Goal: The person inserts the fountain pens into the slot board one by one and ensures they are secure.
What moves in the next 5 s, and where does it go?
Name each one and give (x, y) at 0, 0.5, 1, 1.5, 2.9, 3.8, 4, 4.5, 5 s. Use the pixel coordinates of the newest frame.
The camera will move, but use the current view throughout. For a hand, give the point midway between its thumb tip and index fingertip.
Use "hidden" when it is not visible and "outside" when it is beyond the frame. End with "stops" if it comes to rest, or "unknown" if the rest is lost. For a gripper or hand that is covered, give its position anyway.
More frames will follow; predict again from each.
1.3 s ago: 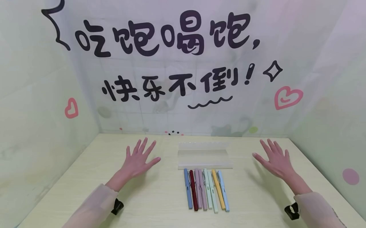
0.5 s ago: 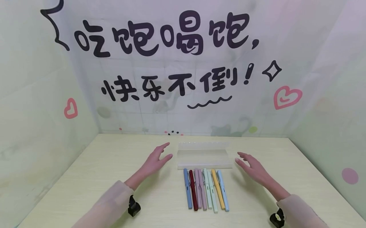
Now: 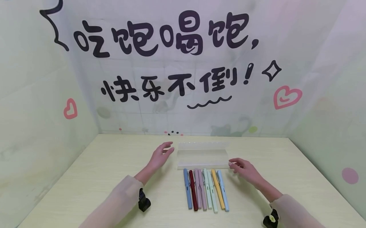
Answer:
light blue fountain pen: (224, 191) (224, 191) (224, 190) (224, 191) (228, 178) (233, 154) (233, 149) (231, 146) (230, 148)
left hand: (168, 145) (171, 143) (174, 141) stops
right hand: (224, 163) (214, 171) (213, 173) (213, 173) (221, 158) (228, 136) (229, 132) (228, 132) (225, 134)

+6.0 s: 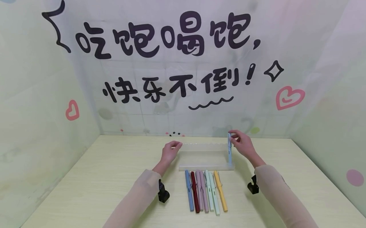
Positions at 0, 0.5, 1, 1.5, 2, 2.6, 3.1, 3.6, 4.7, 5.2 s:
yellow fountain pen: (220, 191) (220, 191) (220, 191) (220, 191) (220, 191) (221, 191) (220, 193) (223, 192) (226, 183) (227, 171)
right hand: (224, 135) (224, 135) (227, 135) (226, 148) (215, 167) (211, 174) (210, 176) (211, 176) (214, 163) (218, 152)

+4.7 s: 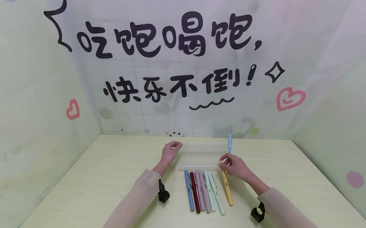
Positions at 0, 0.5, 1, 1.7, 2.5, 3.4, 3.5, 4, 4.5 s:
yellow fountain pen: (226, 183) (227, 172) (228, 158) (230, 145) (226, 150) stops
right hand: (214, 163) (219, 152) (222, 139) (226, 129) (221, 135) stops

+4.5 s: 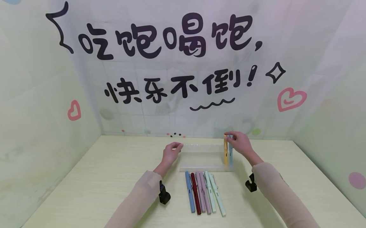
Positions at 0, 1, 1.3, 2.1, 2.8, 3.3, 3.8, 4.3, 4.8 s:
pale green fountain pen: (217, 194) (217, 194) (217, 194) (217, 194) (217, 194) (217, 196) (222, 195) (222, 195) (224, 191)
right hand: (219, 136) (220, 135) (221, 141) (216, 162) (208, 174) (207, 177) (208, 178) (209, 178) (210, 171)

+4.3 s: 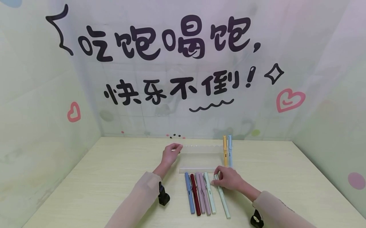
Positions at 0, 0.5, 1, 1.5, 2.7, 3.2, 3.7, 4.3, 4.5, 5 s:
pale green fountain pen: (222, 196) (223, 192) (223, 186) (224, 178) (224, 151) (222, 150) (221, 152) stops
right hand: (208, 179) (209, 172) (212, 164) (214, 156) (219, 133) (217, 135) (216, 138) stops

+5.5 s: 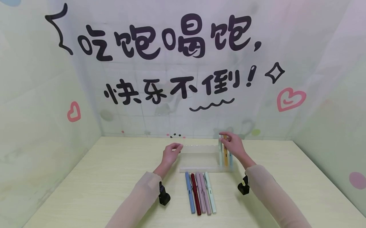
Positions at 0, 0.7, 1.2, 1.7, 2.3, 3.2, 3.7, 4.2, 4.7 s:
pale mint fountain pen: (210, 192) (210, 192) (210, 192) (210, 192) (210, 192) (220, 192) (221, 193) (219, 191) (217, 188)
right hand: (214, 136) (214, 136) (210, 154) (206, 166) (200, 175) (202, 177) (203, 175) (204, 172) (204, 168)

